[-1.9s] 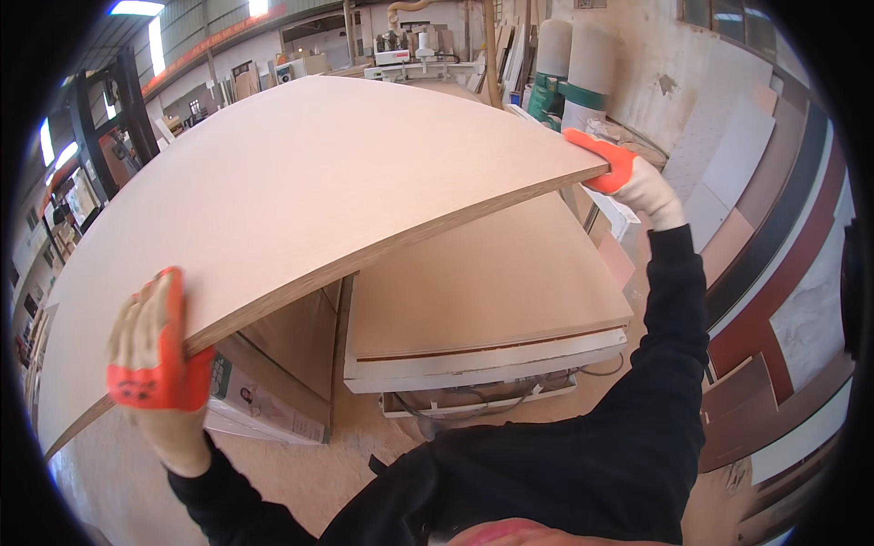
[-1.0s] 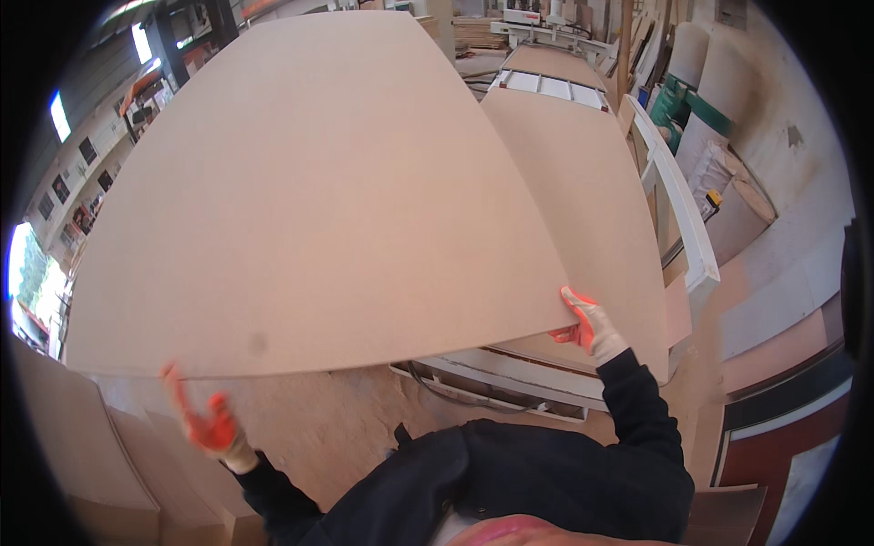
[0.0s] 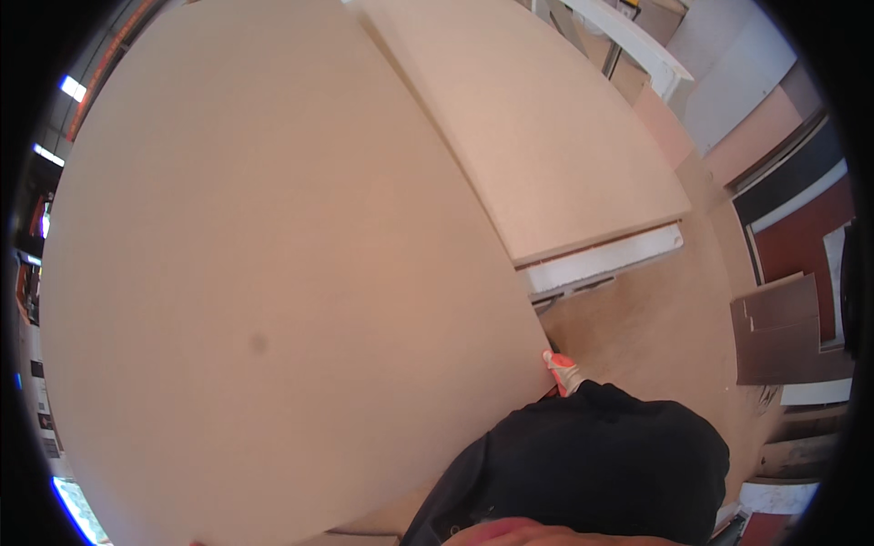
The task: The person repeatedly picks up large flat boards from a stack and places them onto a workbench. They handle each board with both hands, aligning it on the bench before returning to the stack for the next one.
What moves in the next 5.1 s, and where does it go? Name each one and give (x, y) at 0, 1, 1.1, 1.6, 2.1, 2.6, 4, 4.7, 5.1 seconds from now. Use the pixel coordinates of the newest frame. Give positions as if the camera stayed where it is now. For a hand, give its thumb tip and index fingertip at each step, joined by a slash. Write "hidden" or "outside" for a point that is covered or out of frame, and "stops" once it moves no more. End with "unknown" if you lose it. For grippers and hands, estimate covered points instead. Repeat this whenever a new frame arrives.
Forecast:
large beige wooden board: (259, 218) (463, 98) (447, 101) (426, 106) (459, 75) (464, 66) (353, 141) stops
left hand: (188, 534)/(183, 515) (302, 383)/(315, 359) (302, 391)/(309, 366) (315, 365)/(322, 355) (344, 281)/(347, 281) (356, 282)/(359, 281) (87, 430)/(83, 454) (84, 434)/(85, 459) unknown
right hand: (542, 350)/(535, 359) (704, 251)/(710, 263) (669, 244)/(678, 239) (571, 214)/(581, 192) (541, 159)/(551, 142) (538, 158)/(551, 143) (64, 454)/(62, 436) unknown

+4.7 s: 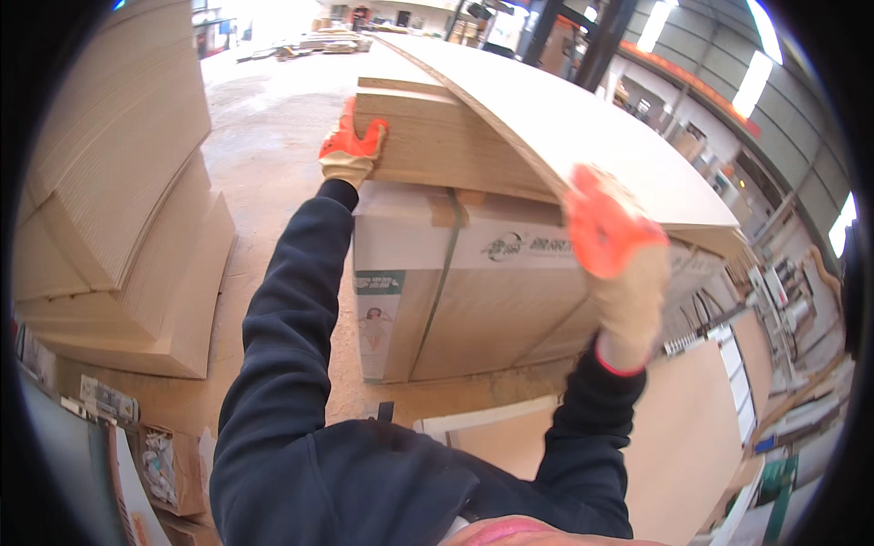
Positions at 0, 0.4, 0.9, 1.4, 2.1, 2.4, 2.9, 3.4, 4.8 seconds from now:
large beige wooden board: (587, 130) (614, 151) (594, 135) (617, 272) (592, 355) (595, 368) (626, 435) (585, 376) (594, 510)
left hand: (381, 123)/(349, 101) (519, 144)/(524, 81) (589, 178)/(604, 168) (639, 542)/(676, 523) outside outside (216, 272)/(258, 263) (268, 281)/(293, 268) (376, 392)/(389, 400)
right hand: (579, 203)/(588, 176) (675, 309)/(689, 259) (684, 304)/(696, 261) outside unknown

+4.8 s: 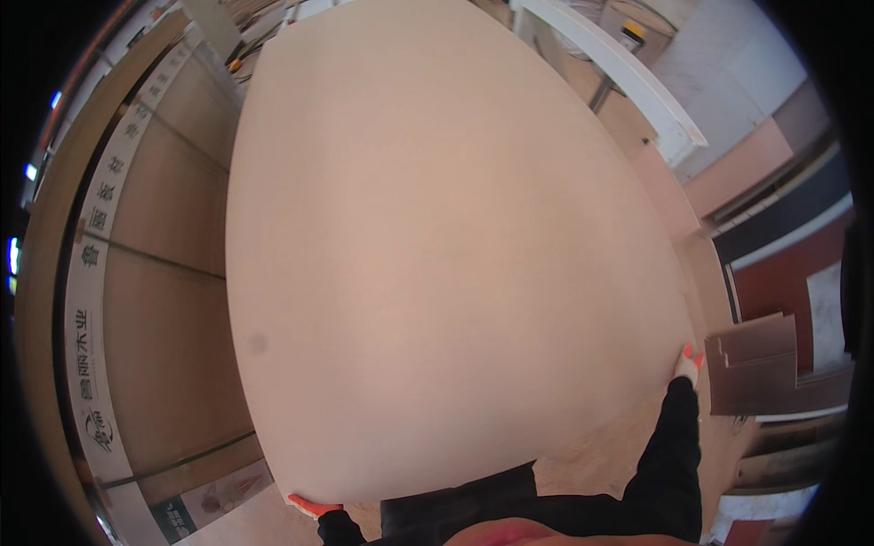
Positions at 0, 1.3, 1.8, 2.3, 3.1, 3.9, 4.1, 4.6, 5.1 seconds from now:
large beige wooden board: (417, 191) (412, 181) (393, 87) stops
left hand: (284, 495)/(295, 471) (285, 424)/(291, 410) (199, 490)/(181, 494) (129, 521)/(118, 524) (124, 530)/(114, 533) unknown
right hand: (687, 343)/(701, 353) (661, 292)/(664, 291) (569, 211)/(566, 196) unknown

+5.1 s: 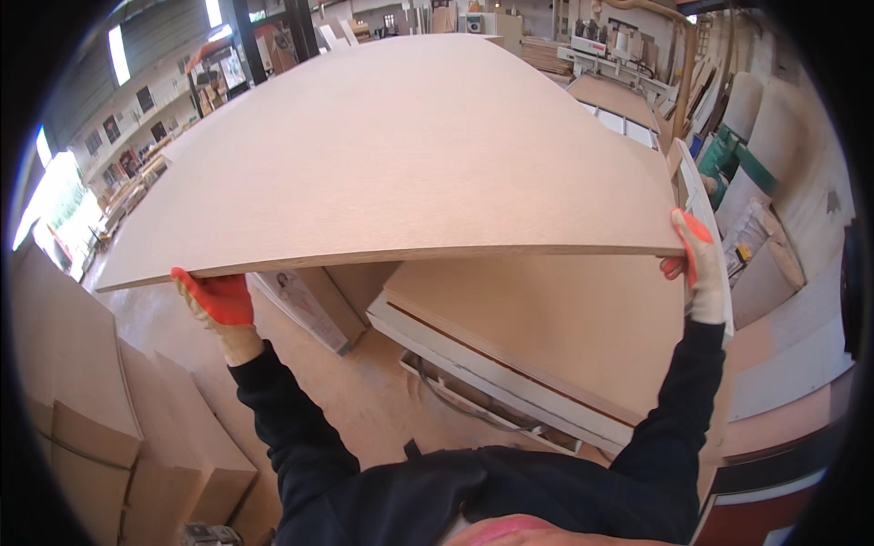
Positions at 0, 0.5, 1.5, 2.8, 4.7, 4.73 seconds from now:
large beige wooden board: (389, 136) (406, 156) (436, 205) (556, 242) (339, 153) (339, 153)
left hand: (177, 278)/(188, 247) (182, 313)/(196, 300) (214, 256)/(221, 249) (362, 296)/(371, 294) (255, 211)/(245, 202) (255, 211)/(246, 202)
right hand: (677, 213)/(666, 221) (571, 318)/(563, 335) (490, 435)/(489, 443) (629, 451)/(627, 451) (195, 167)/(190, 158) (181, 168)/(179, 159)

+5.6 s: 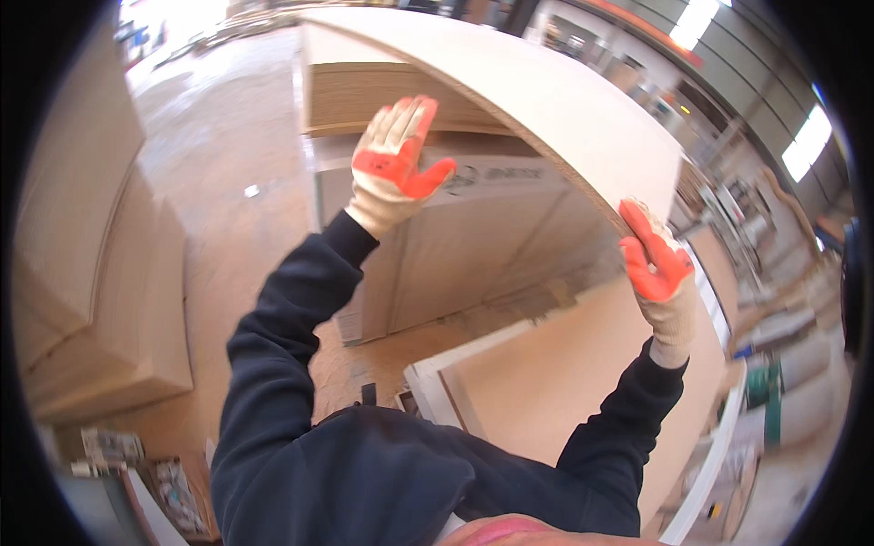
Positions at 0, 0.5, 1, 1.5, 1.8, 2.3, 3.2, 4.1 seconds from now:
large beige wooden board: (560, 98) (654, 169) (728, 333) (634, 330) (641, 474) (552, 319) (577, 369) (603, 414)
left hand: (444, 163)/(432, 114) (539, 140)/(550, 123) (648, 365)/(677, 346) (424, 512)/(433, 464) (239, 397)/(305, 327) (219, 345)/(233, 316) (330, 307)/(349, 294) (355, 321)/(371, 323)
right hand: (622, 237)/(624, 200) (651, 237)/(642, 228) (700, 443)/(725, 417) outside/(719, 525) (665, 545)/(685, 520) (541, 519)/(535, 504) outside outside

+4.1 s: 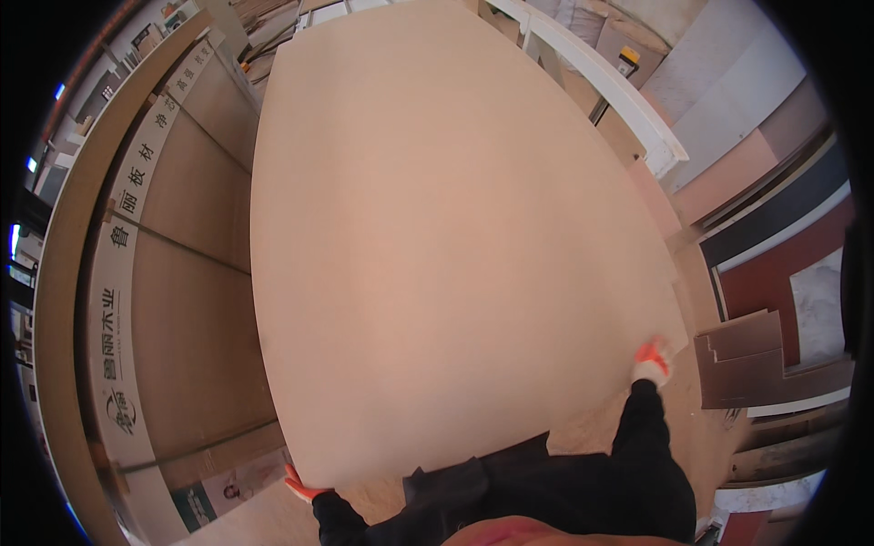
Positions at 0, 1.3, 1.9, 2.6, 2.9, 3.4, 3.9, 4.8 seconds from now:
large beige wooden board: (423, 191) (462, 187) (505, 177) (523, 211) (521, 217) (514, 226) (520, 244) (514, 259)
left hand: (282, 482)/(285, 460) (309, 388)/(309, 381) (293, 396)/(290, 391) (272, 370)/(265, 381) (274, 372)/(266, 384) (267, 382)/(264, 394) (271, 377)/(263, 389) (263, 383)/(261, 393)
right hand: (641, 346)/(656, 336) (558, 247)/(567, 232) (540, 245)/(546, 232) (658, 259)/(662, 266) (660, 259)/(661, 268) (662, 257)/(664, 266) (664, 252)/(665, 260) (668, 255)/(666, 259)

